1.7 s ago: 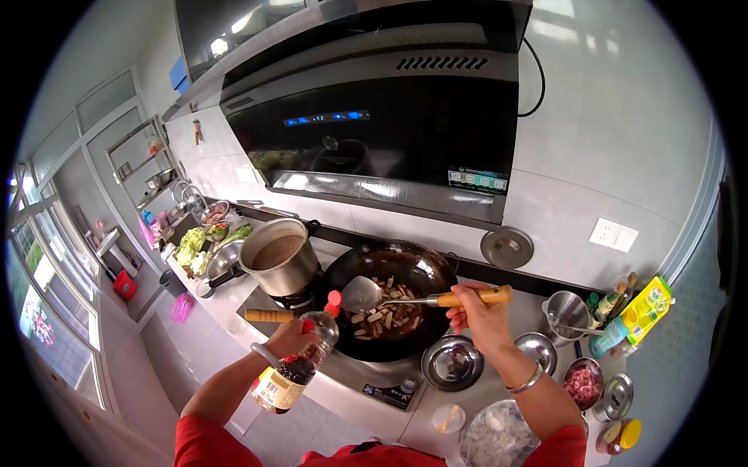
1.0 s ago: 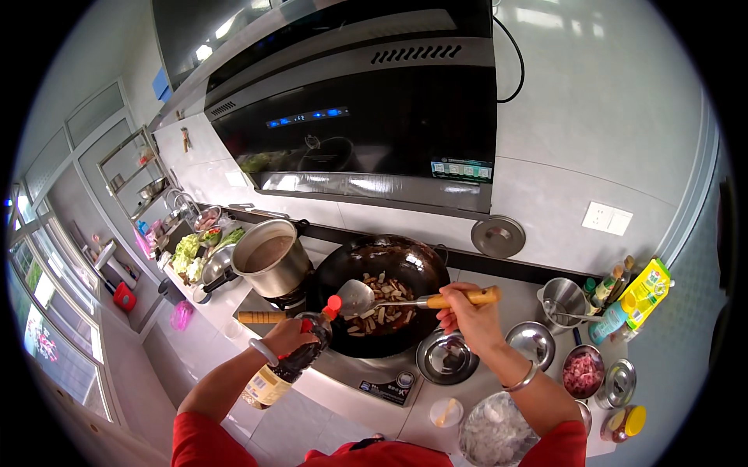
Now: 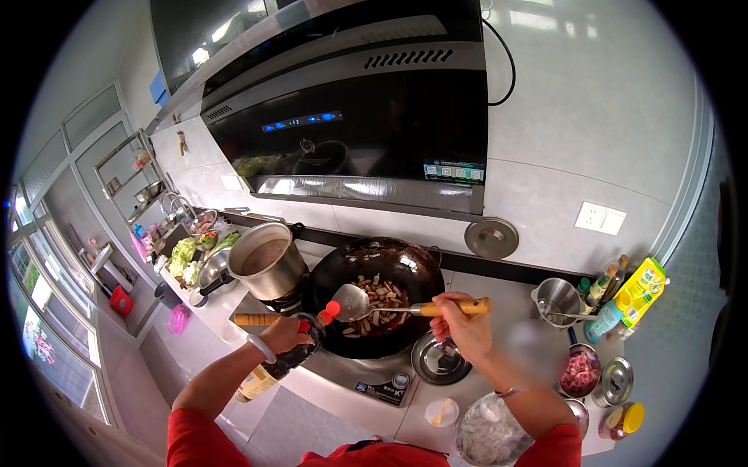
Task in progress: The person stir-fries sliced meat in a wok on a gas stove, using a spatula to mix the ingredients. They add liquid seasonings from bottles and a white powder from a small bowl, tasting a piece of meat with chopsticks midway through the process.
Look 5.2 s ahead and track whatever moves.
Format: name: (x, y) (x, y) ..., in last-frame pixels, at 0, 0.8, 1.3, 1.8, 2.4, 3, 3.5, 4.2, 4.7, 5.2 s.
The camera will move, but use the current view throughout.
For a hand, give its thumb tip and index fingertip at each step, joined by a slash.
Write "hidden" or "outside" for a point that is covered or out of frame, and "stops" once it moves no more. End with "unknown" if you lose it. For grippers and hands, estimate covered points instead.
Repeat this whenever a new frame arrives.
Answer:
soy sauce bottle with red cap: (280, 357) (281, 357) (281, 356) (281, 355) (283, 351) (280, 347) (290, 350) (282, 280) (484, 222) (514, 282)
metal spatula with wooden handle: (411, 309) (413, 314) (413, 318) (414, 320) (414, 321) (417, 323) (421, 322) (428, 281) (416, 312) (413, 333)
left hand: (312, 342)/(299, 336) (314, 343)/(298, 335) (313, 343)/(297, 334) (314, 342)/(298, 332) (318, 338)/(300, 328) (318, 336)/(301, 325) (323, 329)/(308, 324) (294, 252)/(292, 258) (482, 217)/(482, 214) (508, 285)/(507, 281)
right hand: (442, 300)/(437, 301) (444, 306)/(437, 307) (441, 310)/(436, 313) (442, 312)/(437, 314) (445, 314)/(439, 317) (449, 316)/(443, 317) (453, 315)/(448, 316) (435, 264)/(436, 264) (417, 317)/(424, 316) (424, 336)/(428, 327)

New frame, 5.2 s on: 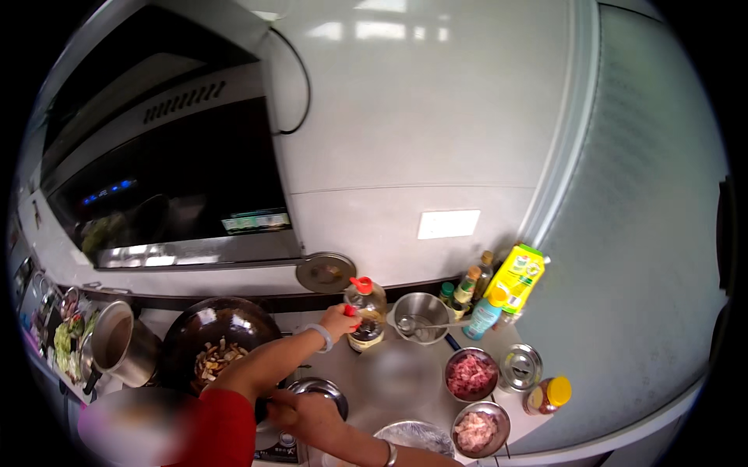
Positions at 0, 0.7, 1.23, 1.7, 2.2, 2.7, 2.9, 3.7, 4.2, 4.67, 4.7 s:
soy sauce bottle with red cap: (365, 315) (345, 324) stops
metal spatula with wooden handle: (262, 409) (257, 367) (223, 366) (236, 384) (235, 349) (195, 366) (240, 377) (247, 385) (245, 381) (198, 381) (205, 381)
black wok with wooden handle: (222, 348) (222, 348) (231, 364) stops
left hand: (361, 317)/(359, 312) (136, 385)/(126, 363) (148, 424)/(143, 415) (150, 429)/(145, 418) (150, 428)/(145, 416) (147, 427)/(144, 417) stops
right hand: (273, 409)/(276, 398) (266, 355)/(268, 358) (226, 361)/(231, 358) (247, 378)/(252, 376) (240, 345)/(244, 343) (205, 372)/(203, 367) (241, 357)/(251, 358) (270, 386)/(273, 387) (250, 368)/(256, 373) (209, 390)/(209, 382) (212, 385)/(214, 378)

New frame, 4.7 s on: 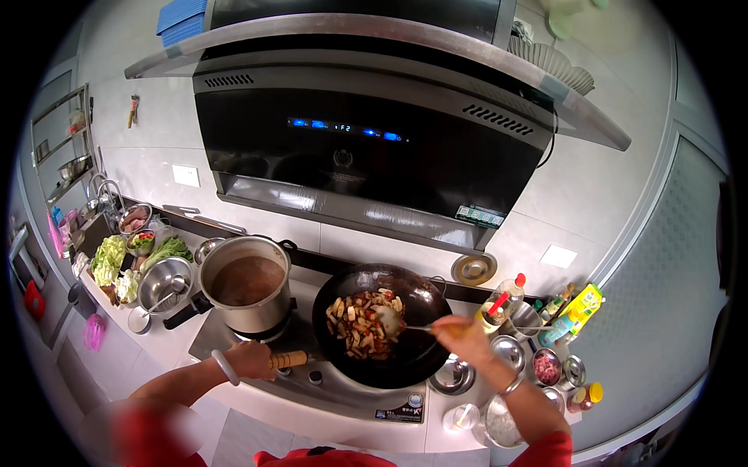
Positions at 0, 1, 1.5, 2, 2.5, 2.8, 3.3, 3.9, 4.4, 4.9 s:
metal spatula with wooden handle: (427, 329) (453, 304) (424, 304) (425, 343) (400, 328) (391, 310) (428, 315) (425, 315) (428, 314) (457, 335)
right hand: (438, 332)/(438, 326) (461, 305)/(461, 301) (441, 305)/(436, 300) (451, 337)/(446, 336) (408, 340)/(408, 331) (400, 315)/(401, 310) (444, 288)/(448, 297) (440, 305)/(438, 306) (441, 313)/(440, 313) (473, 303)/(476, 314)

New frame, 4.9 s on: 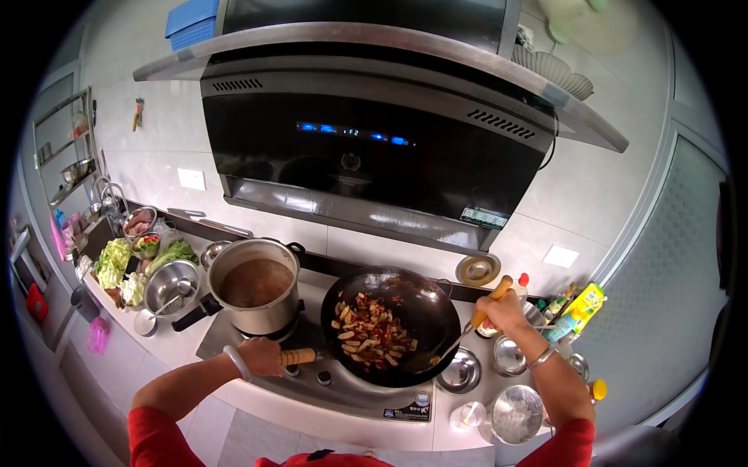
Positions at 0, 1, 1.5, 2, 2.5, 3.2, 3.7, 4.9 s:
metal spatula with wooden handle: (464, 333) (467, 328) (417, 328) (444, 304) (465, 334) (445, 334) (451, 319) (431, 340)
right hand: (479, 301)/(482, 312) (481, 303)/(484, 309) (425, 337)/(424, 330) (453, 306)/(453, 303) (481, 309)/(482, 314) (470, 327)/(466, 330) (463, 309)/(463, 311) (464, 341)/(457, 342)

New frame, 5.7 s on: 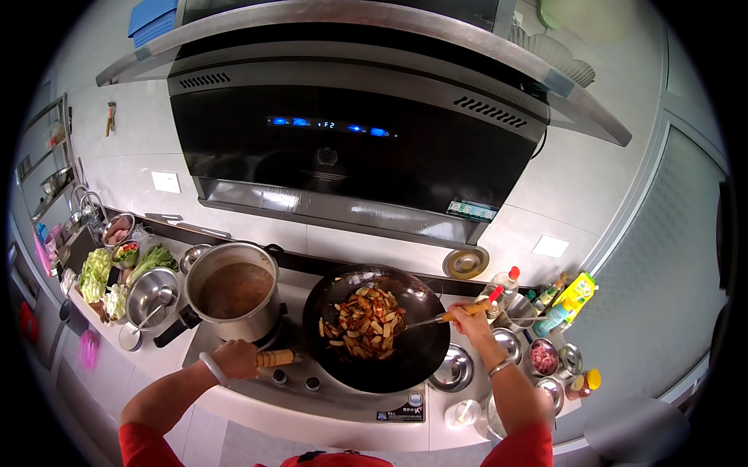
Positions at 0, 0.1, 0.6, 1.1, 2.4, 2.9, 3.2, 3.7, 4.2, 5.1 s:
metal spatula with wooden handle: (436, 320) (438, 321) (439, 294) (398, 299) (456, 329) (405, 326) (441, 322) (408, 341) (444, 324) (381, 329)
right hand: (452, 305)/(450, 310) (451, 310)/(450, 314) (443, 299)/(445, 296) (408, 320)/(401, 308) (464, 304)/(470, 318) (408, 328)/(411, 323) (458, 301)/(459, 310) (434, 334)/(427, 337) (458, 306)/(459, 313) (400, 342)/(397, 334)

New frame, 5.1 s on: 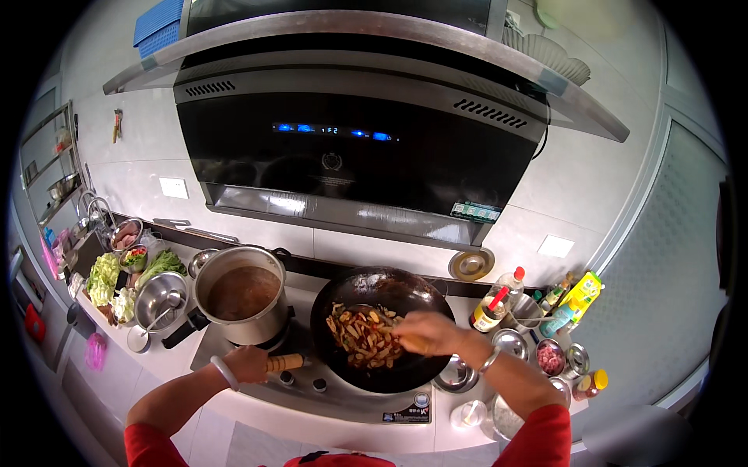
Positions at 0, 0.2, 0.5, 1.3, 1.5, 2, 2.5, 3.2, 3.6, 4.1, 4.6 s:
metal spatula with wooden handle: (386, 330) (389, 296) (389, 301) (434, 315) (464, 306) (402, 310) (378, 309) (377, 318) (412, 310) (385, 348) (391, 366)
black wok with wooden handle: (383, 330) (383, 331) (380, 332) (387, 332) (389, 331) (390, 331) (386, 331) (385, 335) (385, 336) (390, 337) (406, 339)
left hand: (265, 378)/(258, 370) (265, 380)/(258, 371) (267, 380)/(258, 366) (266, 379)/(257, 367) (266, 381)/(253, 370) (263, 380)/(252, 368) (267, 379)/(255, 369) (265, 380)/(255, 367) (266, 380)/(254, 369) (267, 376)/(256, 364) (253, 369)/(250, 343)
right hand: (405, 343)/(402, 335) (401, 294)/(405, 291) (391, 281)/(401, 282) (445, 297)/(449, 306) (470, 292)/(474, 292) (406, 316)/(407, 309) (381, 299)/(388, 306) (382, 305)/(384, 305) (414, 307)/(416, 304) (379, 365)/(378, 358) (438, 418)/(442, 418)

